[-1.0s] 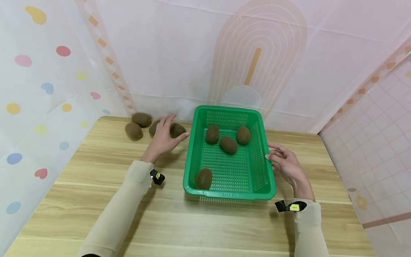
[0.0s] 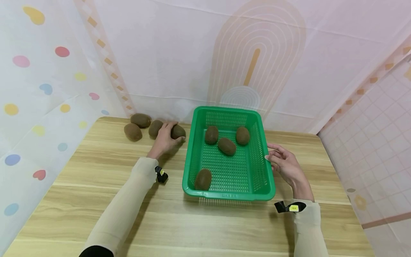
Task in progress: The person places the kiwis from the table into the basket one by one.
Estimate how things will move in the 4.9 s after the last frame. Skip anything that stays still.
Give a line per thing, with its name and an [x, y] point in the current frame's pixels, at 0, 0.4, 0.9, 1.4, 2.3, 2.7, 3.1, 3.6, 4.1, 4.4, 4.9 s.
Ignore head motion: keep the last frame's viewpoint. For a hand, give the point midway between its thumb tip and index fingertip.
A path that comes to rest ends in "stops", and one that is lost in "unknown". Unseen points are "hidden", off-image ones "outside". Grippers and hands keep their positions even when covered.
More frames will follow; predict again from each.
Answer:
brown kiwi: [178, 132] [177, 133] [177, 131] [177, 129] [180, 125] [186, 126] [193, 129] [202, 135] [206, 145] stops
left hand: [172, 129] [172, 130] [171, 129] [171, 126] [175, 123] [181, 124] [189, 128] [198, 134] [197, 134] [192, 129] [180, 121]

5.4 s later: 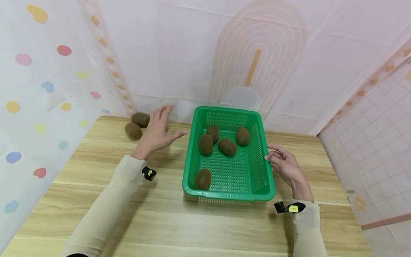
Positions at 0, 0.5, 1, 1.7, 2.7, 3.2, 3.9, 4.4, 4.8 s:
brown kiwi: [156, 128] [156, 128] [156, 128] [157, 128] [160, 127] [165, 127] [170, 126] [177, 124] [184, 125]
left hand: [170, 119] [163, 117] [155, 118] [149, 124] [153, 124] [158, 123] [163, 124] [169, 123] [176, 123]

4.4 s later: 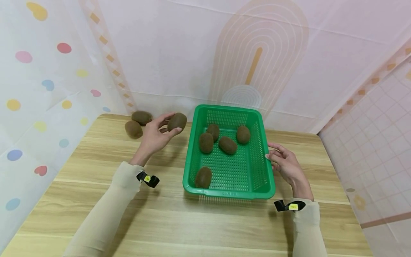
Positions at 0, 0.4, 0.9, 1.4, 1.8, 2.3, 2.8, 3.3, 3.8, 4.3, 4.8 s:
brown kiwi: [177, 123] [184, 124] [193, 127] [203, 133] [207, 139] [245, 159] stops
left hand: [169, 121] [177, 122] [186, 126] [195, 133] [200, 138] [196, 133] [186, 125] [172, 119] [159, 116] [147, 115] [135, 118]

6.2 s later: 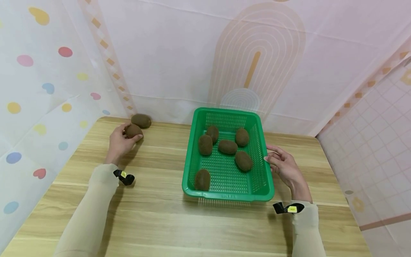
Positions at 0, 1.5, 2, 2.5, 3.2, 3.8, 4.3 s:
brown kiwi: [134, 131] [151, 127] [158, 126] [166, 127] [179, 128] [195, 137] [203, 161]
left hand: [127, 128] [145, 126] [153, 125] [160, 126] [172, 128] [189, 137] [195, 144]

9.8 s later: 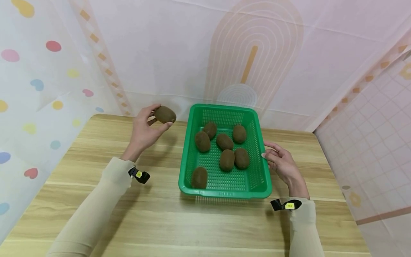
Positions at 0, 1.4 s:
brown kiwi: [165, 115] [200, 136]
left hand: [157, 114] [192, 136]

